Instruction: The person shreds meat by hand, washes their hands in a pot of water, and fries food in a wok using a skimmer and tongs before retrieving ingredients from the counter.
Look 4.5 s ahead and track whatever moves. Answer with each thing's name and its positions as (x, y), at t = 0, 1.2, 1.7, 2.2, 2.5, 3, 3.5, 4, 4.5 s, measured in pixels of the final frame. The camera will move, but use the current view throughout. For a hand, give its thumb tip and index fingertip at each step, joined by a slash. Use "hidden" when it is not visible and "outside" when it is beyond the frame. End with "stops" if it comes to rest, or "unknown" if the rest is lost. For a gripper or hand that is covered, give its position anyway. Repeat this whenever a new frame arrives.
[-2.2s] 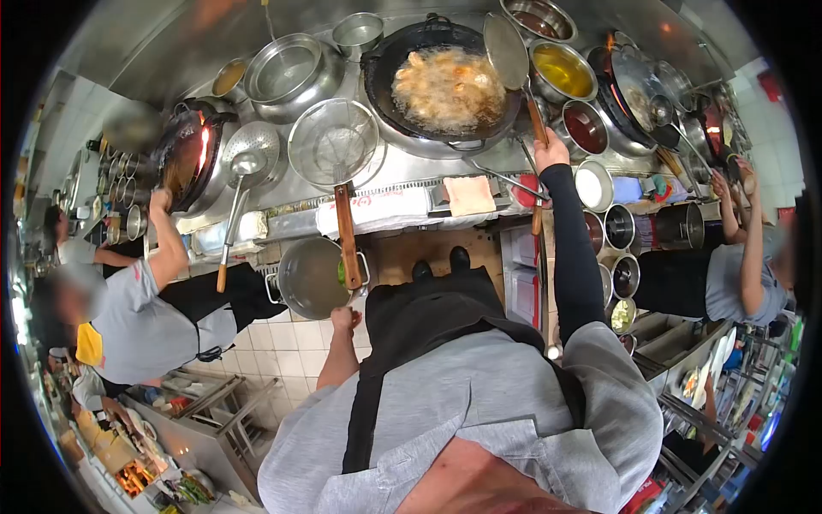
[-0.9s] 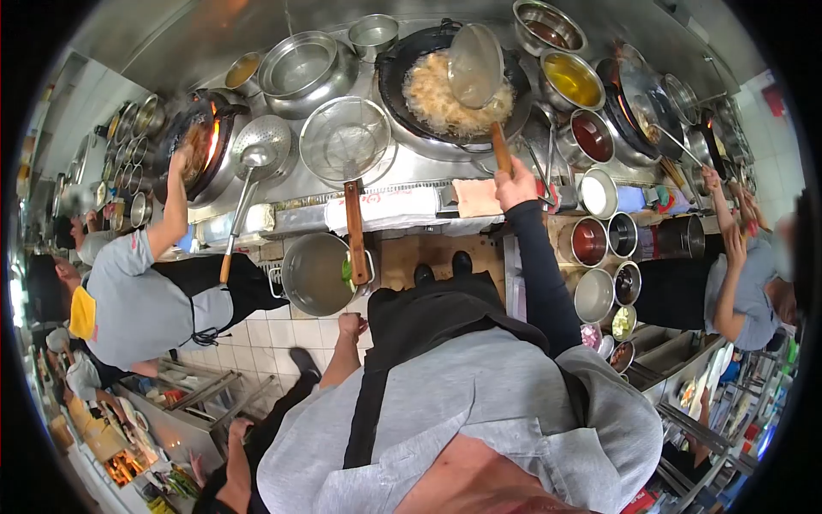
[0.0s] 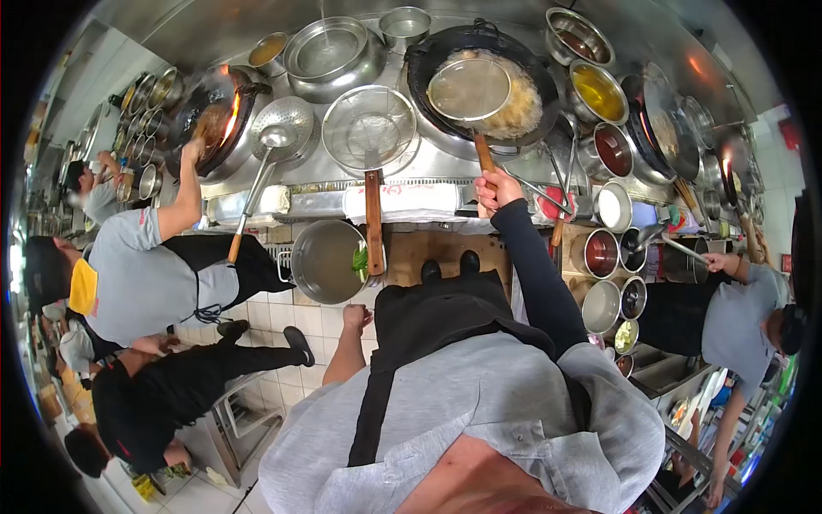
fine mesh skimmer with wooden handle: (469, 90) (472, 62) (478, 90) (539, 86) (553, 117) (424, 33) (390, 113) (367, 130) (367, 130)
left hand: (363, 306)/(364, 306) (382, 234)/(383, 234) (387, 230)/(384, 232) (387, 236)/(388, 237) (387, 238)/(388, 238) (388, 239)/(388, 241) (378, 237)/(385, 239) (361, 243)/(382, 240) (428, 290)/(436, 295)
right hand: (485, 173)/(484, 170) (507, 157)/(512, 142) (523, 199)/(529, 175) (543, 192)/(553, 175) (524, 193)/(527, 188) (433, 121)/(444, 103) (401, 212)/(402, 205) (447, 253)/(445, 257) (492, 234)/(491, 239)

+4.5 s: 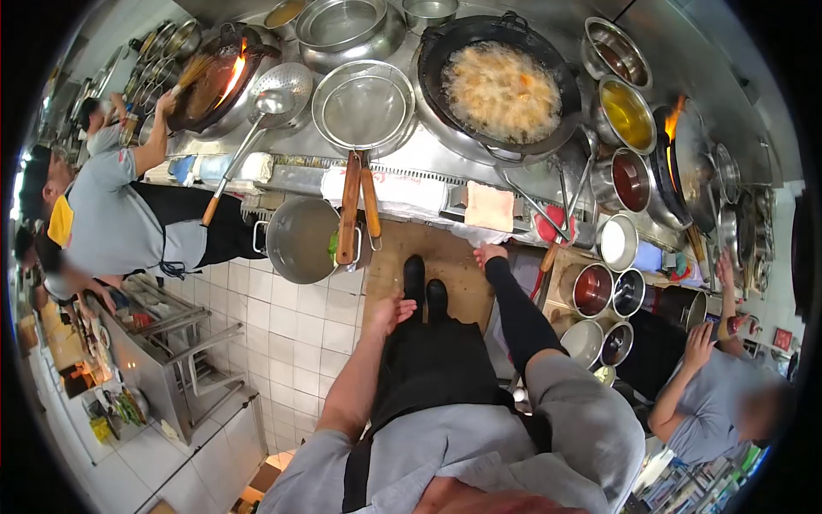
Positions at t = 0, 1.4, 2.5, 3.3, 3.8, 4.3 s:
white cloth towel: (485, 236) (489, 262) (465, 267) (471, 239) (472, 231) (473, 242)
left hand: (396, 290)/(404, 297) (435, 285)/(438, 288) (443, 250)/(459, 250) (468, 265)/(471, 265) (458, 256)/(460, 260) (485, 278)/(486, 282)
right hand: (479, 243)/(477, 248) (477, 296)/(471, 293) (454, 271)/(457, 264) (470, 271)/(466, 266) (451, 285)/(462, 276) (445, 389)/(448, 385)

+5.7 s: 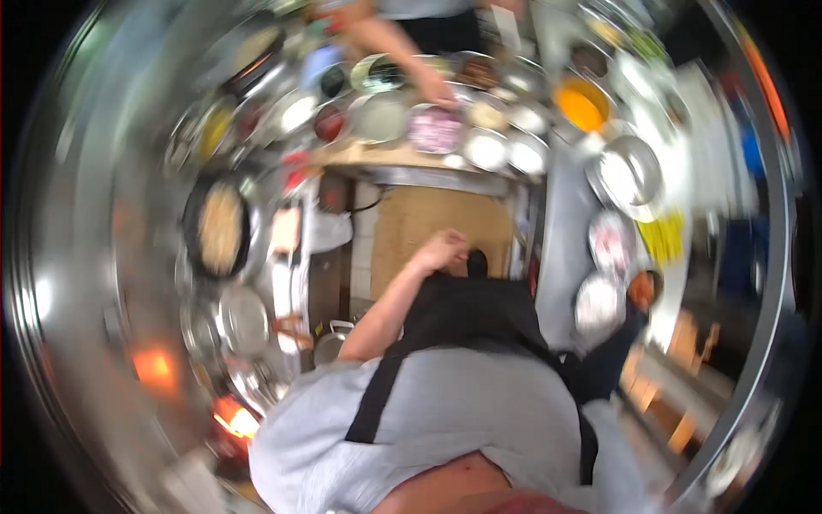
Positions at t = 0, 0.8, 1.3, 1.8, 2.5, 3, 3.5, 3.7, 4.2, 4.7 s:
fine mesh skimmer with wooden handle: (243, 319) (243, 319) (243, 319) (244, 322) (207, 252) (209, 256) (204, 265) (202, 259) (196, 260) (202, 263)
small shallow steel bowl: (645, 289) (538, 204) (267, 297) (243, 367) (187, 278) (188, 282) (189, 310) (202, 339) (244, 377) (234, 367)
orange-brown block of meat: (643, 289) (531, 209) (248, 312) (238, 370) (173, 263) (170, 271) (172, 290) (172, 289) (165, 309) (170, 296)
left hand: (464, 243)/(464, 241) (381, 232)/(386, 229) (261, 323)/(264, 325) (257, 382)/(261, 386) (193, 282)/(192, 288) (195, 284)/(190, 288) (194, 315)/(195, 319) (207, 346)/(211, 349) (254, 387)/(259, 391) (245, 380)/(250, 384)
right hand: (650, 294)/(651, 298) (560, 223)/(568, 219) (276, 257)/(287, 262) (261, 314)/(270, 313) (239, 247)/(243, 246) (243, 257)/(245, 252) (240, 286)/(238, 277) (238, 275)/(234, 265) (233, 280)/(230, 272) (239, 275)/(236, 269)

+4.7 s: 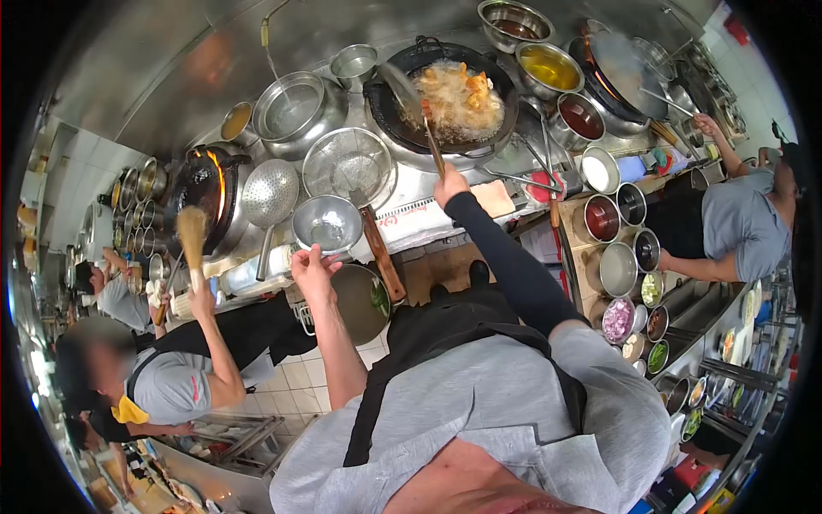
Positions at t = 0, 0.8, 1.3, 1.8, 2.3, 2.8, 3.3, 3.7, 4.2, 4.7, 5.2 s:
fine mesh skimmer with wooden handle: (402, 93) (445, 97) (417, 119) (448, 61) (448, 83) (452, 98) (454, 102) (454, 106) (413, 92) (445, 72) (500, 86)
small shallow steel bowl: (326, 225) (336, 229) (339, 227) (341, 239) (349, 235) (339, 242) (345, 231) (341, 232) (350, 228) (345, 237) (360, 221)
orange-brown block of meat: (421, 109) (433, 88) stops
left hand: (315, 246)/(312, 253) (323, 249)/(322, 255) (325, 247)/(323, 253) (328, 258)/(326, 263) (335, 255)/(334, 261) (326, 263)/(326, 268) (329, 252)/(329, 257) (327, 254)/(326, 259) (334, 251)/(333, 257) (331, 259)/(331, 265) (344, 241)/(342, 247)
right hand: (442, 179)/(445, 170) (502, 163)/(502, 161) (500, 195)/(497, 178) (477, 154)/(480, 145) (471, 160)/(473, 156) (481, 181)/(481, 178) (485, 191)/(486, 186) (487, 205)/(486, 196) (469, 174)/(473, 164) (515, 107)/(513, 98) (511, 159)/(512, 158)

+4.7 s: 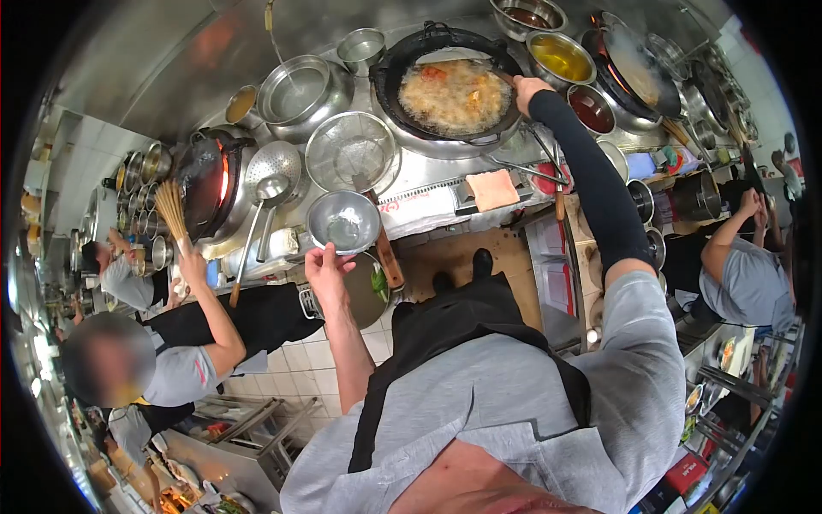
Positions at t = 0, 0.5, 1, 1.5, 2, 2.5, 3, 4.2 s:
fine mesh skimmer with wooden handle: (452, 58) (508, 74) (509, 65) (496, 79) (474, 68) (462, 66) (412, 72) (387, 60)
small shallow steel bowl: (343, 222) (357, 207) (350, 218) (352, 213) (358, 201) (347, 215) (346, 219) (326, 222)
left hand: (329, 245)/(328, 251) (342, 227)/(340, 233) (335, 240)/(333, 246) (335, 235)/(334, 240) (340, 225)/(338, 231) (332, 236)/(331, 242) (328, 243)/(328, 249) (312, 252)/(312, 256)
right hand: (522, 95)/(520, 86) (517, 148)/(518, 148) (524, 166)/(527, 156) (503, 166)/(505, 162) (500, 160)/(507, 150) (501, 163)/(505, 148) (464, 158)/(469, 147) (439, 176)/(443, 158)

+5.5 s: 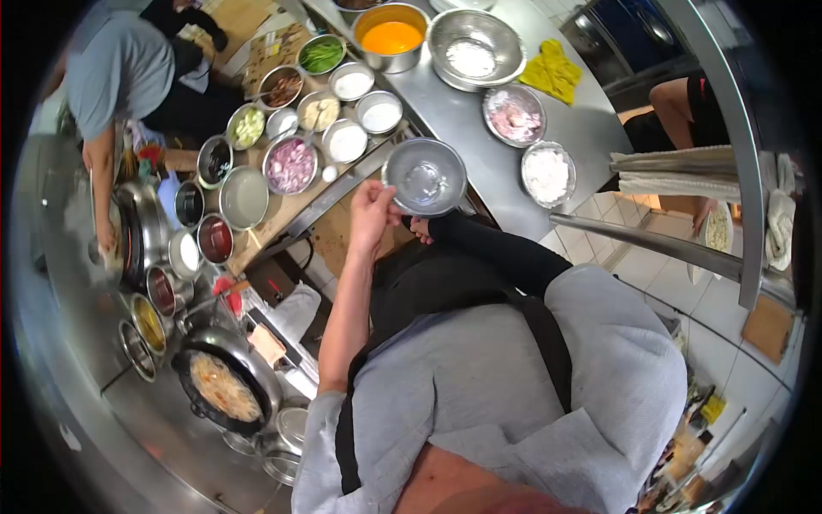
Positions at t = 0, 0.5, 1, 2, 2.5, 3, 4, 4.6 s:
small shallow steel bowl: (424, 177) (464, 122) (480, 123) hidden hidden hidden hidden hidden
left hand: (391, 188)/(387, 190) (450, 132)/(444, 135) (341, 247)/(344, 247) (432, 345)/(435, 345) (430, 354)/(433, 350) (424, 335)/(429, 332) stops
right hand: (408, 227)/(411, 230) (439, 219)/(439, 219) (408, 225)/(408, 227) (289, 294)/(291, 293) (280, 287)/(281, 281) (248, 302)/(251, 301) (265, 305)/(269, 304) (277, 301)/(278, 299)

